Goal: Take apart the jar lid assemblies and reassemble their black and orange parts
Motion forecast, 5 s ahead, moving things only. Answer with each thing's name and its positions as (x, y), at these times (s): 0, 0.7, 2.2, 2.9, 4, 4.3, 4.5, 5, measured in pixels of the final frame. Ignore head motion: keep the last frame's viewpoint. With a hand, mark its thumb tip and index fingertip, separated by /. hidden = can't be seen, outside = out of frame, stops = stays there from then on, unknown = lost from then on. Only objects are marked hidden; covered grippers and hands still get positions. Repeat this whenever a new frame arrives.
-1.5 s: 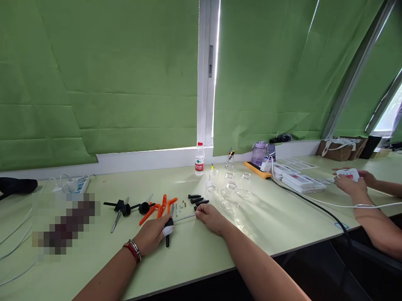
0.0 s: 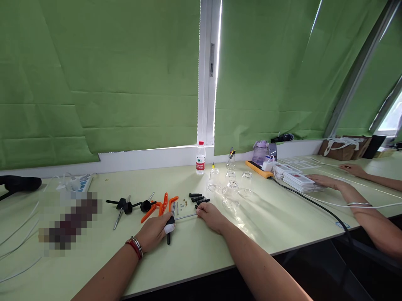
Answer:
black knob with metal rod: (170, 222) (170, 222) (171, 222) (170, 223) (170, 223) (164, 214) (162, 212) (162, 211)
left hand: (174, 224)/(174, 220) (174, 224)/(174, 221) (174, 224)/(173, 224) (174, 223)/(174, 222) (173, 224)/(173, 222) (167, 213)/(166, 213) (163, 211)/(162, 208) (163, 212)/(161, 206)
right hand: (197, 211)/(199, 216) (197, 213)/(199, 216) (198, 216)/(198, 215) (197, 216)/(197, 214) (198, 215)/(198, 214) (180, 225)/(183, 227) (169, 230)/(173, 233) (166, 223)/(171, 226)

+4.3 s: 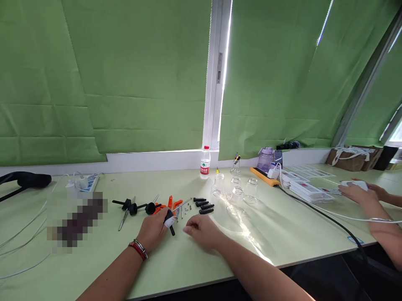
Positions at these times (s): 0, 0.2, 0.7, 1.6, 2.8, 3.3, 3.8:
black knob with metal rod: (170, 217) (167, 215) (168, 214) (186, 187) (183, 187) stops
black knob with metal rod: (150, 208) (150, 208) (150, 208) (150, 207) (151, 205) (161, 207) (163, 209)
left hand: (172, 216)/(171, 216) (168, 214)/(167, 211) (168, 215)/(166, 209) (148, 212)/(151, 203) (149, 208)/(151, 201) (156, 213)/(163, 201) (158, 213)/(165, 203)
right hand: (185, 229)/(188, 231) (174, 234)/(177, 237) (171, 226)/(175, 230) (192, 193)/(193, 194) (186, 203)/(190, 202) (188, 200)/(190, 202) (192, 205)/(189, 202)

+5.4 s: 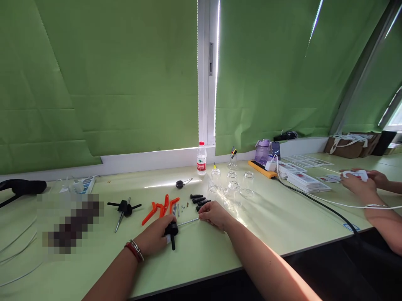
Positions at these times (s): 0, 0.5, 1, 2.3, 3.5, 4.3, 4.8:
right hand: (200, 217)/(199, 214) (200, 213)/(201, 213) (199, 214)/(201, 214) (199, 215)/(204, 221) (198, 210)/(203, 218) (200, 214)/(202, 218) (198, 214)/(200, 216)

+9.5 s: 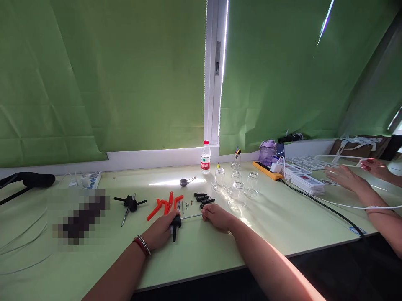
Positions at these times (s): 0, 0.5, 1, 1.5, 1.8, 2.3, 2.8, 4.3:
black knob with metal rod: (177, 221) (176, 217) (172, 210) (187, 181) (194, 180) (194, 184) stops
black knob with metal rod: (133, 206) (133, 206) (133, 206) (133, 206) (131, 202) (133, 203) (134, 205) (141, 205)
left hand: (173, 227)/(181, 221) (172, 222)/(181, 215) (168, 218)/(174, 206) (158, 204)/(156, 198) (134, 201)/(132, 196) (138, 208)/(134, 199) (138, 208)/(134, 200) (142, 209)/(143, 204)
right hand: (203, 211)/(206, 220) (203, 204)/(205, 215) (173, 229)/(179, 241) (194, 191)/(195, 198) (200, 186)/(200, 189) (202, 192)/(201, 191) (201, 190)/(201, 190) (186, 208)/(190, 212)

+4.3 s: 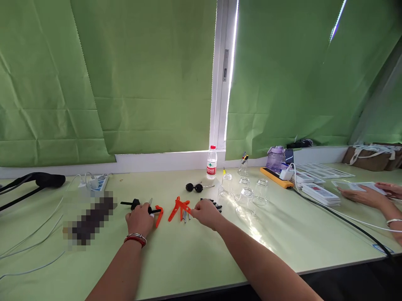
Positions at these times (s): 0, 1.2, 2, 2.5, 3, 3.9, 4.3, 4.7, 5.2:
black knob with metal rod: (148, 209) (149, 203) (139, 207) (141, 212) (152, 216) (177, 224) (181, 228) stops
orange plastic handle: (185, 207) (187, 207) (168, 211) (155, 215) stops
left hand: (149, 213)/(150, 208) (147, 208)/(152, 196) (139, 213)/(139, 202) (142, 218)/(141, 211) unknown

